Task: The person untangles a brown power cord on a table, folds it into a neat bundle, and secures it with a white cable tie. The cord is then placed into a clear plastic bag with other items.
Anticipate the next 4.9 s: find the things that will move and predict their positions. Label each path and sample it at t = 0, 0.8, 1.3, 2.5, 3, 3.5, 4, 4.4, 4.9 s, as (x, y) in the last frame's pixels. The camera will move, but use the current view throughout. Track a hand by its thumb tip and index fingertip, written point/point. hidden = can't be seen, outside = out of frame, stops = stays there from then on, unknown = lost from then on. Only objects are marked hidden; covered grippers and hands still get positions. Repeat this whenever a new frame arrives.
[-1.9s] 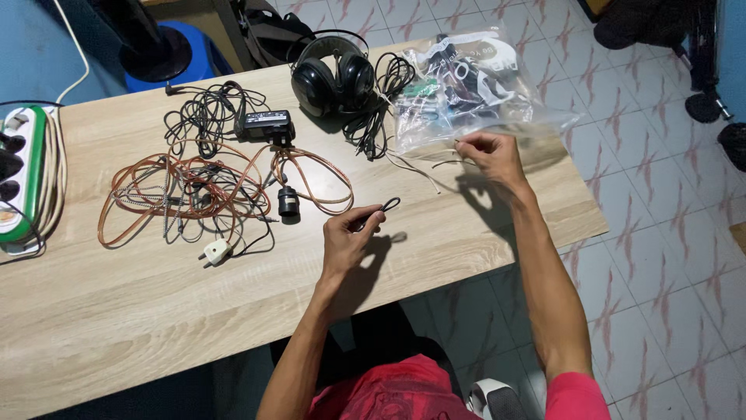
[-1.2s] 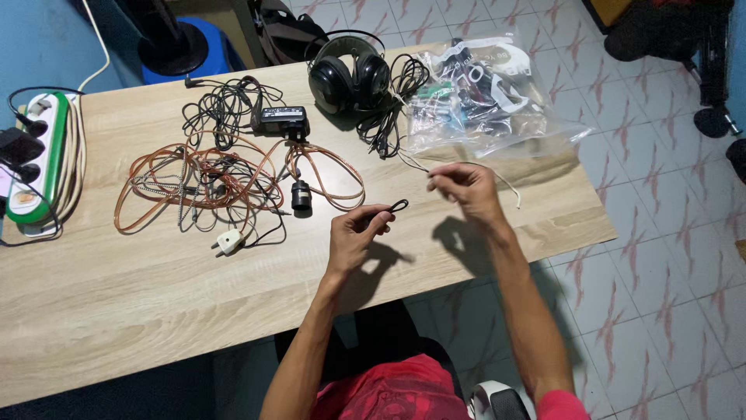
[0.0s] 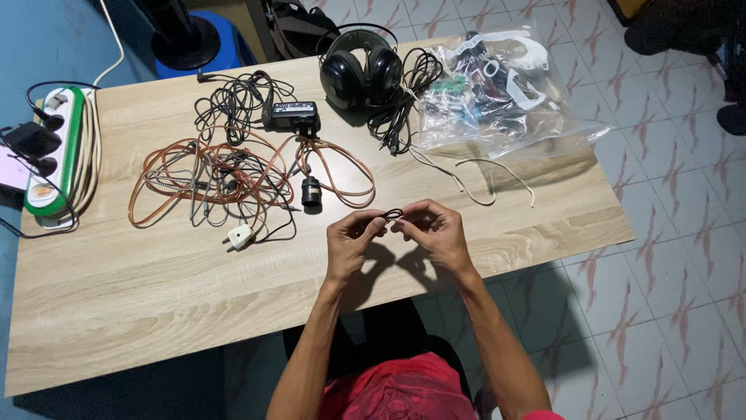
short folded black cable: (382, 218) (373, 214) (367, 212) (374, 218) stops
small white twist tie: (390, 222) (386, 226) (377, 222) (375, 216) (377, 220) (377, 221) (376, 222) (376, 222) (383, 221)
left hand: (382, 222)/(384, 212) (375, 216)/(374, 208) (368, 216)/(368, 207) (371, 222)/(371, 211) (375, 224)/(376, 214) (371, 220)/(373, 215) (372, 220)/(374, 215) (372, 219)/(374, 213) (379, 223)/(382, 217)
right hand: (399, 223)/(400, 213) (397, 227)/(388, 221) (394, 228)/(386, 224) (381, 223)/(378, 220) (381, 225)/(379, 220) (378, 234)/(384, 223) (384, 228)/(377, 229) (380, 229)/(382, 221) (385, 222)/(397, 216)

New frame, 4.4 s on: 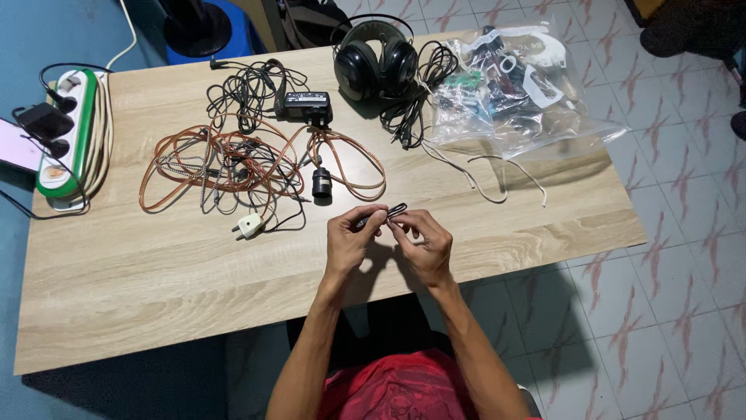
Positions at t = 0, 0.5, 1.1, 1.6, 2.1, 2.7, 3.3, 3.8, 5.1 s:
short folded black cable: (386, 215) (389, 217) (394, 226) (391, 232) (388, 237) (388, 233) (394, 237) (396, 241) (407, 217)
small white twist tie: (388, 217) (395, 216) (401, 222) (405, 227) (397, 230) (393, 229) hidden hidden (407, 217)
left hand: (384, 214)/(386, 208) (391, 219)/(394, 212) (398, 230)/(399, 218) (400, 248)/(405, 233) (393, 243)/(394, 229) (388, 238)/(385, 229) (383, 247)/(391, 234) (392, 252)/(399, 238) (389, 225)/(390, 209)
right hand: (391, 224)/(394, 216) (397, 218)/(410, 212) (406, 216)/(408, 217) (412, 219)/(414, 227) (404, 224)/(407, 232) (399, 239)/(398, 225) (399, 239)/(397, 234) (404, 242)/(400, 242) (425, 222)/(423, 208)

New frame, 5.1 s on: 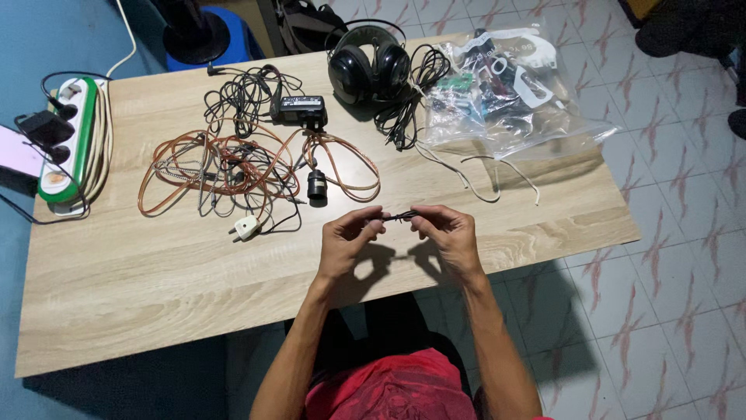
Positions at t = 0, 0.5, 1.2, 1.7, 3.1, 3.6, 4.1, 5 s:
short folded black cable: (397, 217) (429, 202) (511, 162) (503, 137) (444, 154) hidden hidden hidden
small white twist tie: (397, 217) (427, 202) (510, 161) (501, 137) hidden hidden hidden hidden
small clear bag of cables: (456, 103) (456, 103) (463, 95) (431, 146) (408, 173) (404, 181) (397, 191) (397, 186)
left hand: (379, 225)/(381, 209) (413, 210)/(414, 194) (447, 118)/(447, 119) (425, 103)/(435, 99) (393, 174)/(396, 156) (394, 175)/(398, 170) (396, 175)/(403, 170) (389, 169)/(391, 158)
right hand: (414, 221)/(413, 207) (452, 204)/(448, 198) (535, 168)/(533, 164) (535, 139)/(531, 134) (430, 160)/(431, 144) (407, 178)/(408, 175) (407, 187)/(408, 178) (404, 166)/(423, 182)

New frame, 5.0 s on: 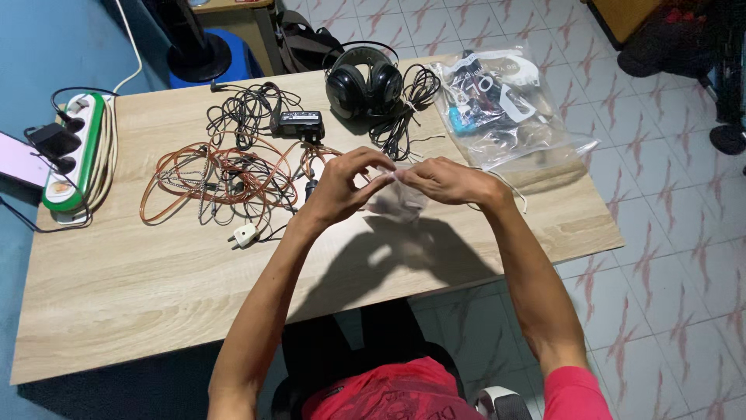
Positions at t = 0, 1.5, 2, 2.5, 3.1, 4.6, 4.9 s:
small clear bag of cables: (396, 196) (395, 208) (398, 188) (421, 186) (451, 99) (445, 108) (445, 108)
thin black cable: (269, 202) (269, 202) (269, 202) (269, 202) (269, 202) (269, 202) (270, 224)
left hand: (389, 180)/(390, 169) (382, 205)/(389, 194) (378, 196)/(378, 190) (384, 184)/(384, 172) (344, 186)/(346, 178) (236, 218)/(235, 210) (235, 220)/(235, 212)
right hand: (402, 177)/(421, 193) (401, 213)/(396, 193) (425, 186)/(408, 184) (435, 164)/(431, 167) (483, 94)/(500, 64) (257, 214)/(245, 195) (267, 209)/(263, 208)

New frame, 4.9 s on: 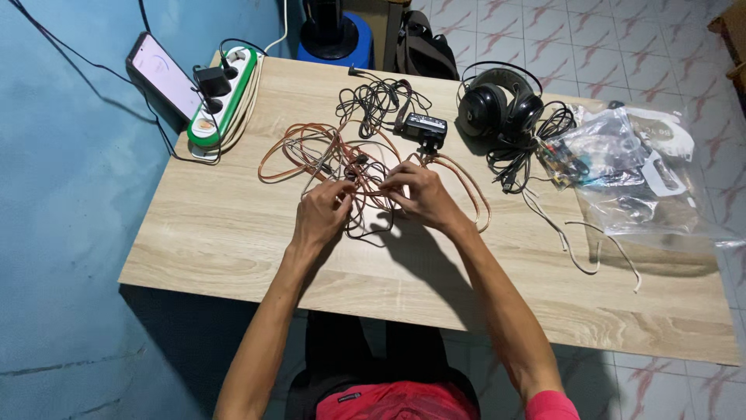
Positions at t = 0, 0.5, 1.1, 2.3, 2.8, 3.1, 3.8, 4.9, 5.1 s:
brown power cord with white plug and lamp socket: (356, 170) (359, 171) (355, 168) (371, 180) (371, 179) (375, 178) (371, 176) (360, 165) (359, 164)
thin black cable: (371, 208) (372, 210) (387, 193) (454, 201) (389, 180) (404, 164) (433, 161) (439, 163) (437, 167)
gray wired earphones: (329, 162) (331, 160) (331, 159) (359, 176) (359, 181) (339, 167) (335, 168) (331, 152) (329, 152)
left hand: (351, 196)/(352, 188) (354, 195)/(356, 186) (336, 180)/(332, 182) (354, 151)/(352, 145) (370, 153)/(369, 143) (395, 182)/(362, 143) (404, 184)/(403, 158) (374, 189)/(366, 164) (373, 190)/(368, 169)
right hand: (385, 195)/(381, 193) (382, 191)/(385, 183) (408, 154)/(413, 157) (494, 152)/(488, 149) (387, 178)/(393, 168) (404, 164)/(403, 163) (414, 162)/(414, 166) (449, 146)/(437, 149) (447, 152)/(441, 152)

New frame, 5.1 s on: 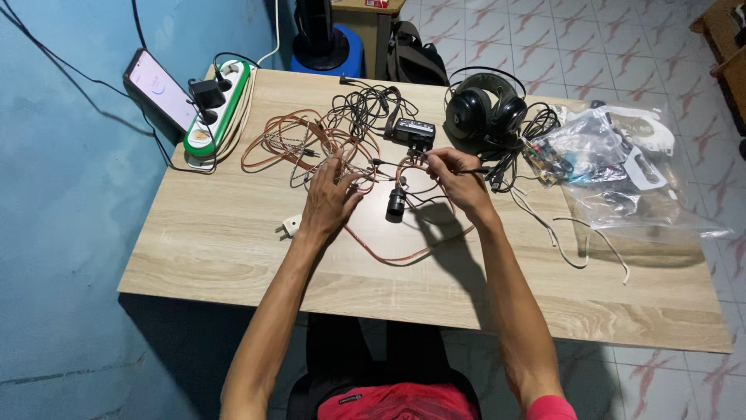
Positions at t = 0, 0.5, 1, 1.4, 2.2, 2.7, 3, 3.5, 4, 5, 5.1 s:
thin black cable: (423, 171) (434, 180) (432, 191) (434, 205) (397, 165) (403, 147) (417, 129) (401, 139) (371, 155) (419, 141) (413, 140)
gray wired earphones: (317, 161) (324, 167) (324, 167) (324, 167) (324, 167) (324, 167) (325, 164) (338, 180) (339, 171) (348, 175) (350, 173)
left hand: (361, 197)/(356, 176) (399, 267)/(393, 252) (394, 217)/(377, 181) (370, 213)/(378, 221) (402, 205)/(398, 180) (381, 187)/(368, 150) (348, 178)/(336, 163) (337, 136)/(335, 133) (356, 128)/(357, 117) (335, 191)/(328, 189) (352, 176)/(341, 165)
right hand: (429, 156)/(424, 156) (435, 165)/(431, 170) (435, 186)/(425, 194) (449, 207)/(438, 208) (399, 142)/(392, 135) (399, 133)/(394, 137) (427, 105)/(429, 104) (412, 138)/(418, 174) (345, 146)/(344, 148) (445, 80)/(426, 101) (431, 86)/(416, 115)

